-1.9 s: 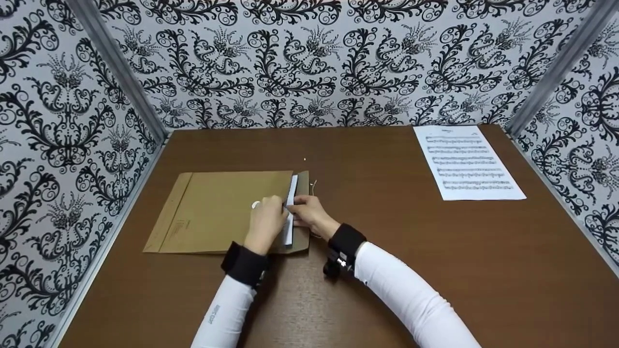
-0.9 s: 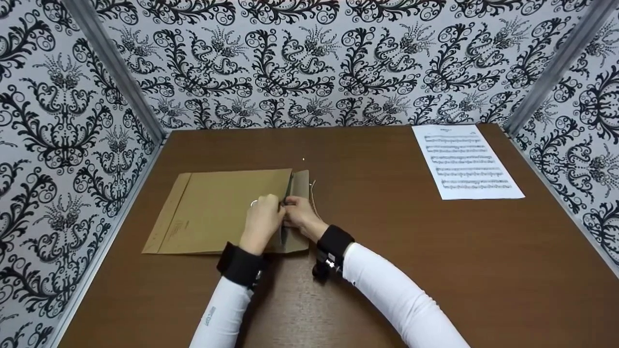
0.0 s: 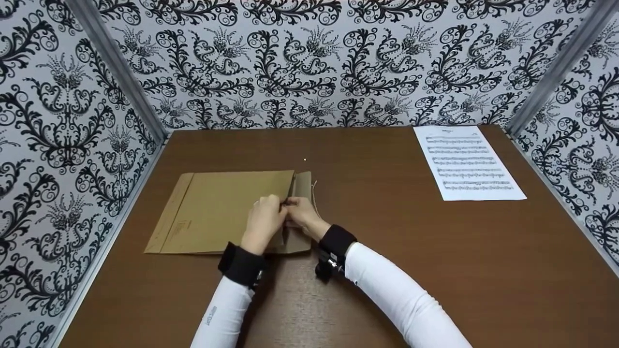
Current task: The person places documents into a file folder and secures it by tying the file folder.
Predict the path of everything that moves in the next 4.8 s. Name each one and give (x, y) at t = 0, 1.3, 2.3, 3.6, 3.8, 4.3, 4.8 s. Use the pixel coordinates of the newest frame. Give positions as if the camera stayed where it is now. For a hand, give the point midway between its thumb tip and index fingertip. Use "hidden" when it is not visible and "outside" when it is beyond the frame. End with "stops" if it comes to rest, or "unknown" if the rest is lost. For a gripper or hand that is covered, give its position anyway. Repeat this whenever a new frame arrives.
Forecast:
left hand: (284, 211) (288, 216) (294, 217) (345, 238) (347, 242) (349, 250) (349, 249)
right hand: (282, 208) (311, 211) (341, 208) (475, 186) (479, 188) (482, 191) (481, 193)

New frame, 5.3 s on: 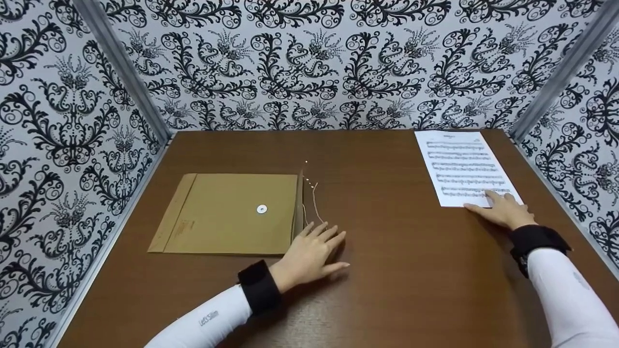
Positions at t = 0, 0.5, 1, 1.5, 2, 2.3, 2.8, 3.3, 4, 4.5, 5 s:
white sheet of printed music: (466, 167) (457, 172) (445, 178) (431, 186) (414, 197) (405, 203) (390, 213) (383, 219) stops
right hand: (481, 200) (471, 207) (459, 214) (448, 223) (434, 235) (423, 243) (409, 256) (402, 265) (403, 265) (415, 235) (422, 216)

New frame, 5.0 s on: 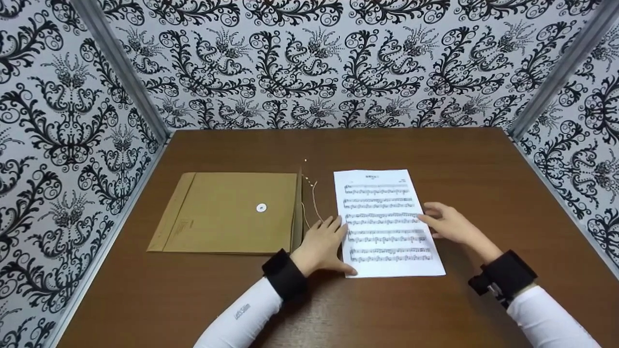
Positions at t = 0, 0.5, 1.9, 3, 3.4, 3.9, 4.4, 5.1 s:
white sheet of printed music: (387, 220) (387, 220) (387, 218) (390, 211) (391, 206) (387, 204) (374, 206) (361, 208)
right hand: (421, 214) (425, 205) (407, 214) (413, 212) (415, 210) (409, 207) (399, 209) (387, 214)

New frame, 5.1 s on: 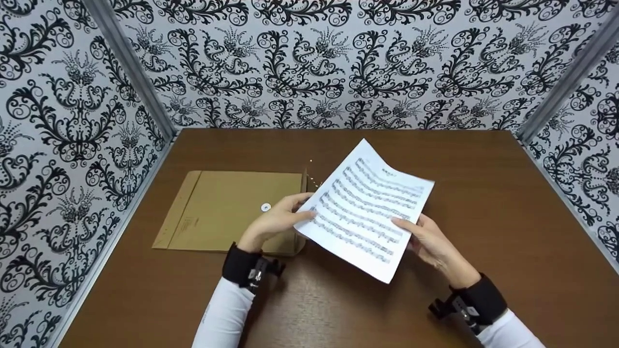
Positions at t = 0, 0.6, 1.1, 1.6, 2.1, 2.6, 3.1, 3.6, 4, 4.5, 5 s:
white sheet of printed music: (367, 210) (353, 213) (350, 222) (348, 229) (351, 225) (359, 216) (363, 199) (362, 192) (354, 194) (346, 197) (348, 204)
left hand: (322, 208) (307, 206) (301, 213) (300, 216) (300, 215) (302, 208) (306, 201) (316, 203) (311, 198) (300, 194) (303, 200)
right hand: (393, 217) (407, 206) (413, 205) (404, 211) (408, 210) (416, 206) (423, 198) (420, 195) (413, 197) (402, 211) (407, 205)

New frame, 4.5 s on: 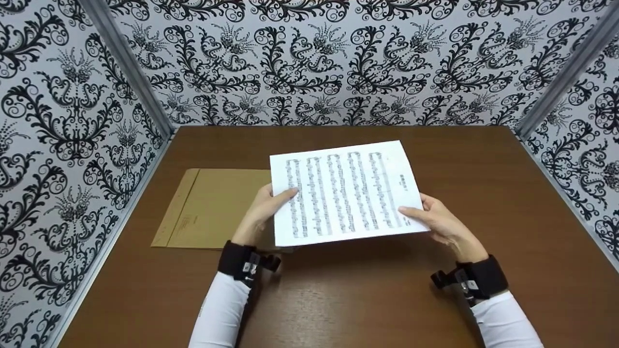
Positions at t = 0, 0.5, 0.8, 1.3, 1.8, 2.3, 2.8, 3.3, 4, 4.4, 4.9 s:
white sheet of printed music: (344, 193) (346, 201) (350, 208) (358, 213) (360, 210) (362, 206) (359, 198) (353, 196) (359, 201) stops
left hand: (299, 191) (301, 196) (305, 201) (312, 205) (313, 205) (306, 198) (293, 203) (288, 205) (298, 217) stops
right hand: (400, 207) (406, 201) (407, 199) (401, 207) (399, 206) (401, 203) (399, 193) (393, 188) stops

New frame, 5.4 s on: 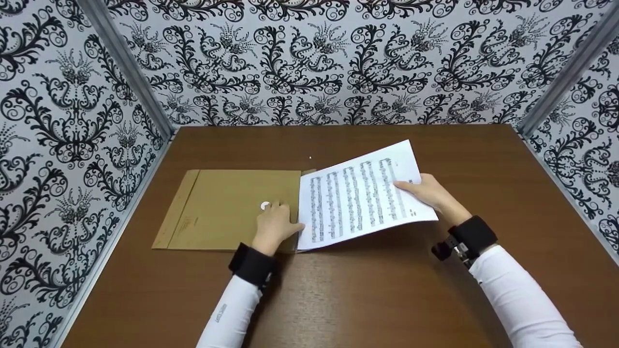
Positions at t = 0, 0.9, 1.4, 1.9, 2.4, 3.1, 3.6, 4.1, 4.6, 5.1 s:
white sheet of printed music: (362, 198) (360, 196) (353, 194) (346, 198) (345, 204) (334, 205) (323, 205) (310, 204) (301, 204) (299, 204)
right hand: (397, 184) (396, 184) (391, 183) (383, 192) (381, 200) (370, 199) (359, 197) (346, 196) (336, 195) (330, 196)

